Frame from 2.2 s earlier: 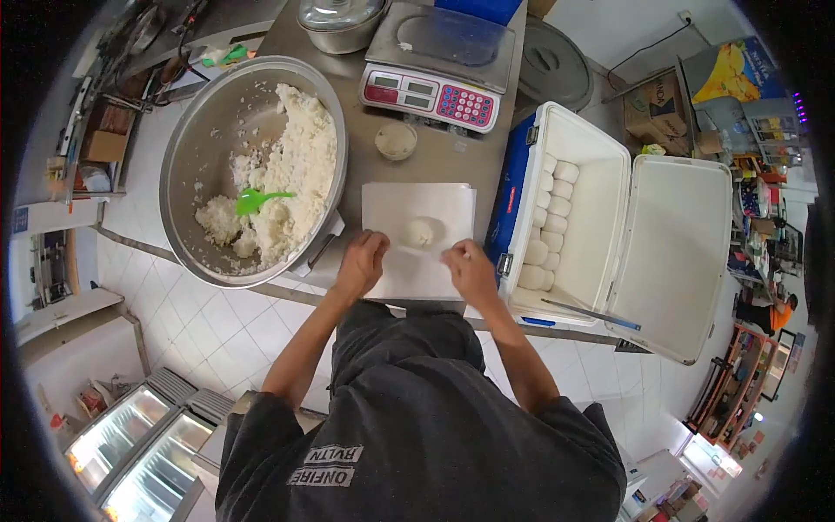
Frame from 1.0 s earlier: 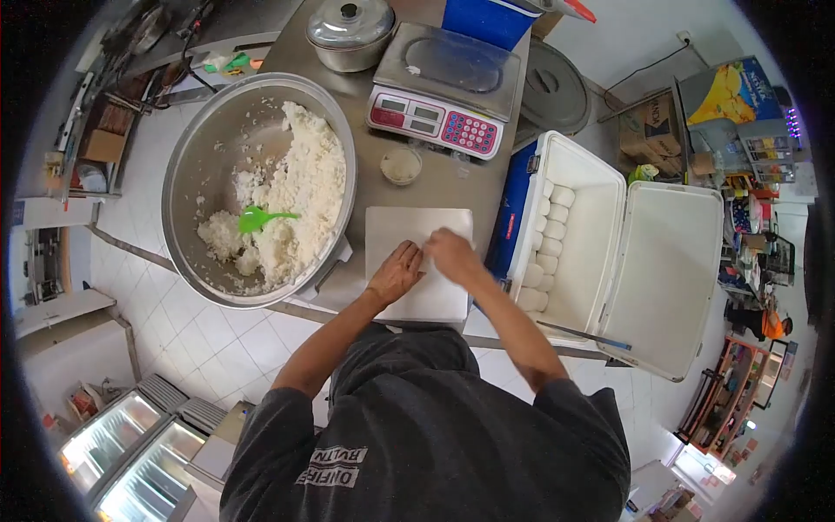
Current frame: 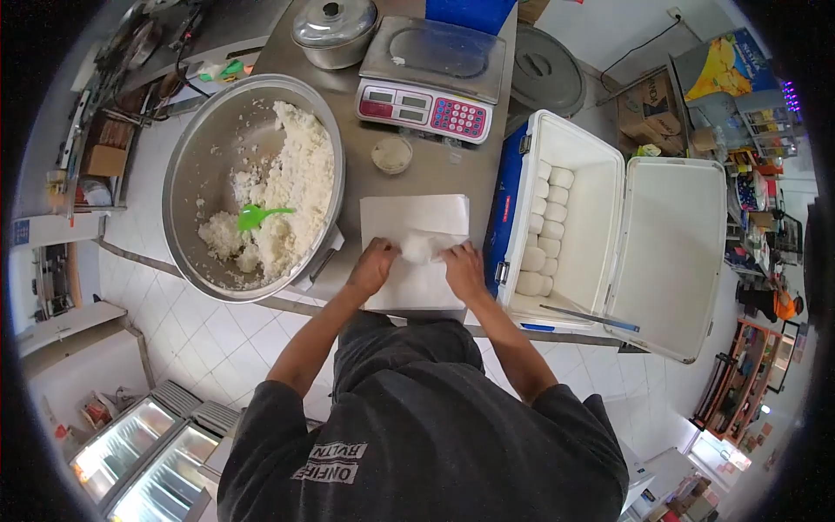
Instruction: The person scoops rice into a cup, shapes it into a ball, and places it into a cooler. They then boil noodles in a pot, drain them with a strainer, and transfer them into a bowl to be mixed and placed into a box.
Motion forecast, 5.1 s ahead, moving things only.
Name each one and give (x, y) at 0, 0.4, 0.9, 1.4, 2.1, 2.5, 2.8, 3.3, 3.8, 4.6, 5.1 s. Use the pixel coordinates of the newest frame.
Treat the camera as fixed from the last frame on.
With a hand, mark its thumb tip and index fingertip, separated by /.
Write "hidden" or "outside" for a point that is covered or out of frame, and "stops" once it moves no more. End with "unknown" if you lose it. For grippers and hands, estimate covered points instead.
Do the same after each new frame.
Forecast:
white rice ball: (416, 248) (420, 243) (409, 250) (453, 285) (537, 237) hidden hidden hidden hidden hidden hidden
white wrapping paper sheet: (417, 247) (420, 242) (411, 249) (454, 284) (534, 237) hidden hidden hidden hidden hidden hidden
stack of white wrapping papers: (415, 270) (415, 270) (408, 232) (414, 251) (414, 251) (414, 251) (414, 251) (414, 251) hidden hidden hidden
left hand: (391, 256)/(395, 248) (400, 229)/(400, 226) (402, 266)/(395, 240) (440, 257)/(455, 267) (421, 277)/(416, 270) (364, 420)/(356, 417) (376, 444)/(369, 441) (289, 391)/(290, 390) (230, 381)/(233, 383) (105, 249)/(108, 250) (106, 212)/(110, 215)
right hand: (443, 260)/(444, 249) (442, 230)/(443, 221) (401, 253)/(428, 238) (447, 292)/(466, 267) (534, 232)/(534, 220) (525, 220)/(534, 213) (578, 210)/(567, 204) (242, 460)/(236, 453) (55, 396)/(61, 396) unknown

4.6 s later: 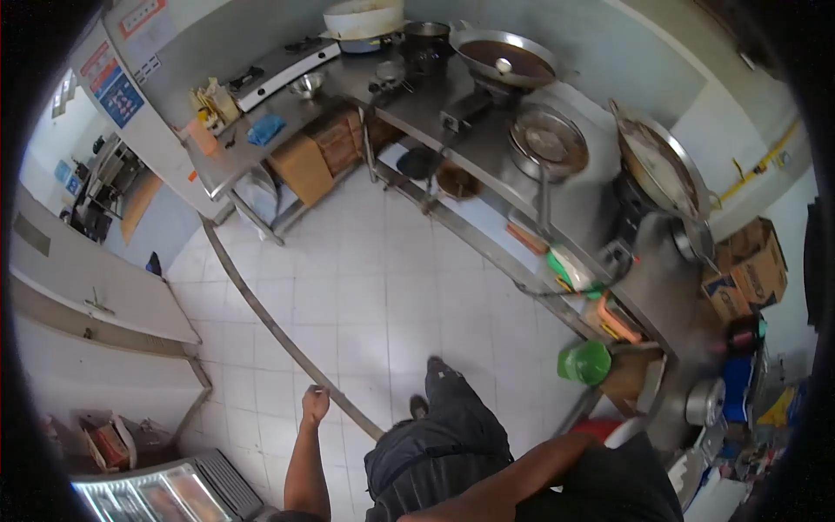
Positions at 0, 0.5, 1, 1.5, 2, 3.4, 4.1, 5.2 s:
small steel mixing bowl with spoon: (308, 86) (308, 86) (308, 86) (308, 88) (329, 86) (368, 74) stops
wire mesh strainer: hidden hidden (392, 74) (392, 74) (392, 74) (413, 25) (427, 39) (421, 18)
left hand: (323, 385)/(323, 385) (321, 297)/(320, 303) (299, 120)/(303, 126) (294, 98)/(295, 106) (316, 101)/(317, 101) (356, 81)/(354, 86) (355, 80)/(356, 85) (354, 88)/(355, 90)
right hand: outside (363, 114)/(362, 117) (377, 98)/(370, 95) (381, 99)/(375, 96) (392, 68)/(406, 68) (426, 28)/(427, 30) (442, 41)/(442, 41) (433, 25)/(430, 27)

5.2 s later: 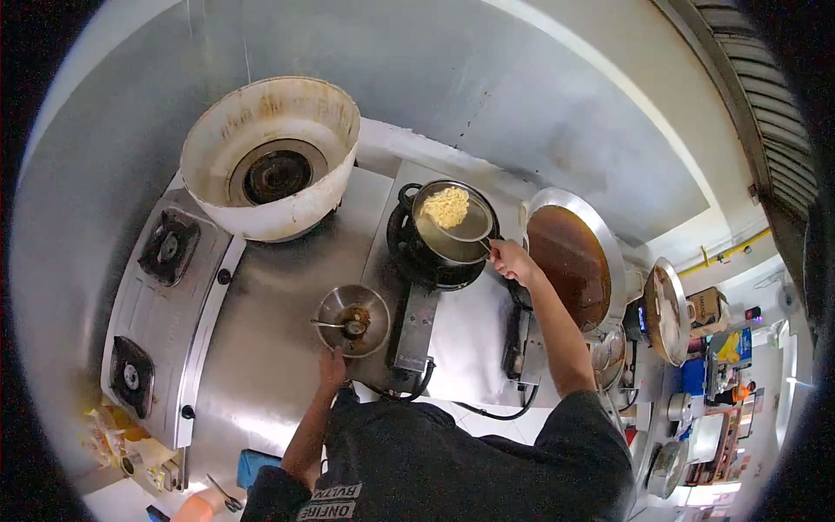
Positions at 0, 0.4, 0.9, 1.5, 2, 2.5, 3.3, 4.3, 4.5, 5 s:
wire mesh strainer: (462, 214) (455, 240) (437, 214) (459, 212) (452, 244) (441, 208) (459, 210) (497, 182) (494, 189) (501, 182)
yellow noodles: (446, 206) (448, 235) (431, 214) (442, 204) (451, 241) (438, 212) (445, 202) (485, 164) (480, 173) (489, 165)
right hand: (492, 237)/(496, 255) (490, 237)/(501, 238) (461, 225)/(467, 236) (488, 233)/(494, 252) (496, 246)/(503, 247) (466, 224)/(472, 231) (487, 233)/(493, 250) (520, 229)/(518, 241) (520, 222)/(519, 245) (529, 217)/(527, 241)

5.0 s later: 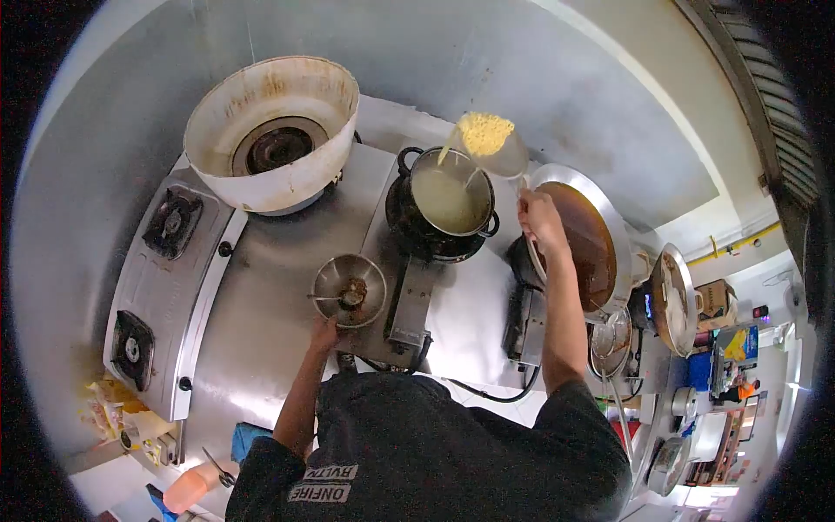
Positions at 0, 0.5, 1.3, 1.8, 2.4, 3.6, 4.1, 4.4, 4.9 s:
small steel mixing bowl with spoon: (348, 291) (334, 279) (418, 207) (458, 164) (409, 204) (322, 288) stops
wire mesh strainer: (494, 146) (503, 139) (524, 127) (526, 138) (500, 151) (448, 180) (444, 206) (432, 190) (450, 176)
yellow noodles: (484, 132) (492, 124) (511, 111) (499, 125) (411, 209) (327, 288) stops
left hand: (341, 319)/(340, 303) (321, 303)/(324, 292) (385, 224)/(391, 223) (432, 170)/(432, 170) (376, 218)/(377, 210) (312, 310)/(313, 301) stops
right hand: (524, 184)/(522, 207) (531, 180)/(527, 203) (556, 165)/(552, 186) (573, 174)/(578, 192) (543, 210)/(552, 216) (476, 194)/(478, 200) (482, 223)/(487, 217) (460, 210)/(468, 211) (487, 195)/(492, 210)

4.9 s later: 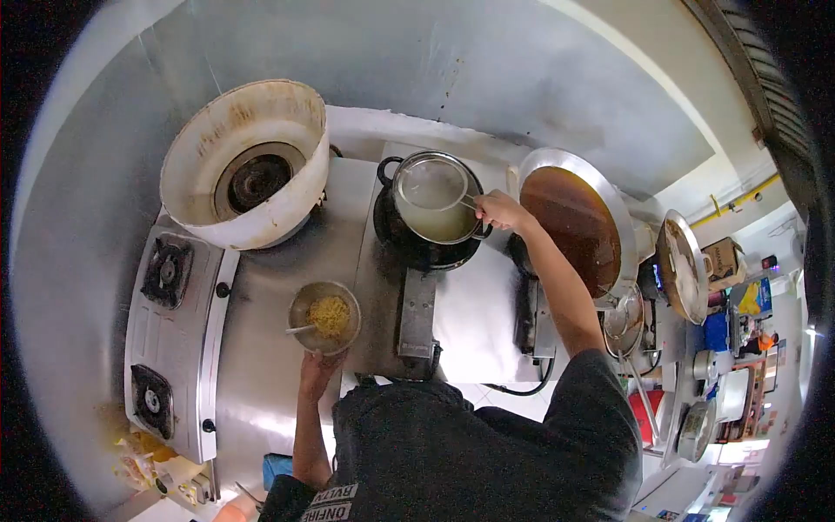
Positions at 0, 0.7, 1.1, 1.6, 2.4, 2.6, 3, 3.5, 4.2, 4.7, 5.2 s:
small steel mixing bowl with spoon: (324, 317) (326, 318) (325, 319) (323, 319) (324, 317) (324, 317) (324, 317) (324, 317) (324, 316) (363, 367) (528, 471)
wire mesh strainer: (433, 184) (418, 197) (438, 187) (378, 241) (435, 213) (442, 219) (439, 216) (444, 220) (444, 220) (444, 220) hidden
yellow noodles: (329, 315) (331, 315) (331, 315) (330, 316) (331, 316) (331, 316) (331, 316) (331, 316) (329, 314) (370, 365) (525, 471)
left hand: (319, 341)/(320, 329) (318, 342)/(326, 333) (326, 344)/(325, 332) (309, 346)/(312, 338) (314, 376)/(319, 377) (321, 376)/(321, 372) (322, 391)/(329, 387) (315, 399)/(325, 398) (320, 338)/(309, 330) (336, 388)/(334, 368) (515, 480)/(514, 466)
right hand: (475, 196)/(482, 212) (452, 216)/(454, 214) (476, 208)/(482, 224) (427, 278)/(429, 283) (464, 267)/(467, 249) (464, 247)/(469, 236) (489, 235)/(483, 235) (497, 225)/(492, 233) (402, 372)/(401, 374) (444, 418)/(436, 419) (531, 508)/(526, 505)

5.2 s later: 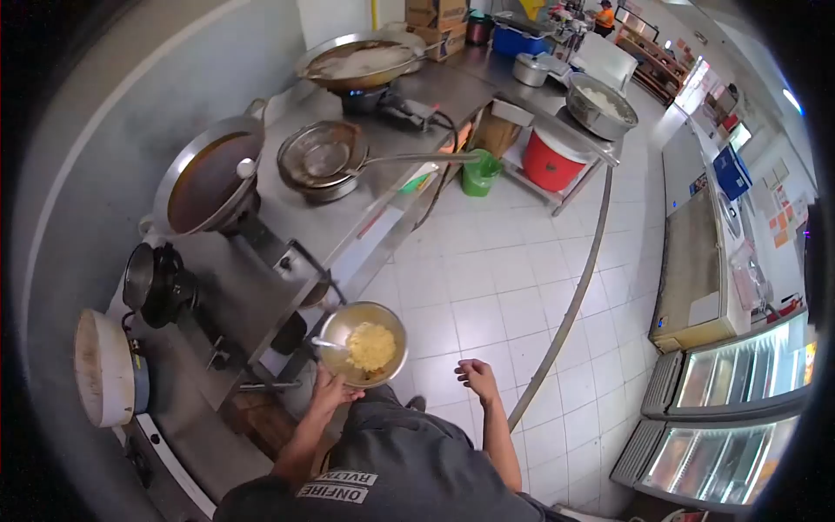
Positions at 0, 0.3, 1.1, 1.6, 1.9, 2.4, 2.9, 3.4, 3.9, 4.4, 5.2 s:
small steel mixing bowl with spoon: (363, 345) (477, 286) (646, 197) (660, 161) (660, 133) (651, 102) (632, 80) (620, 58) (605, 46) (596, 36) (581, 28)
yellow noodles: (370, 346) (479, 289) (644, 204) (659, 165) (660, 137) (651, 105) (632, 83) (620, 61) (606, 49) (597, 38) (581, 29)
left hand: (342, 366)/(335, 356) (458, 299)/(448, 287) (639, 197)/(629, 188) (655, 159)/(649, 154) (657, 131)/(652, 128) (650, 101)/(643, 98) (630, 79)/(625, 77) (619, 57)/(615, 57) (604, 45)/(600, 44) (595, 35)/(592, 35) (583, 28)/(579, 27)
right hand: (462, 361)/(458, 362) (537, 327)/(533, 331) (631, 299)/(627, 304) (660, 208)/(657, 211) (664, 214)/(663, 217) (661, 163)/(659, 163) (646, 123)/(646, 127) (635, 100)/(636, 102) (617, 68)/(616, 69) (614, 67)/(615, 68) (607, 50)/(607, 52)

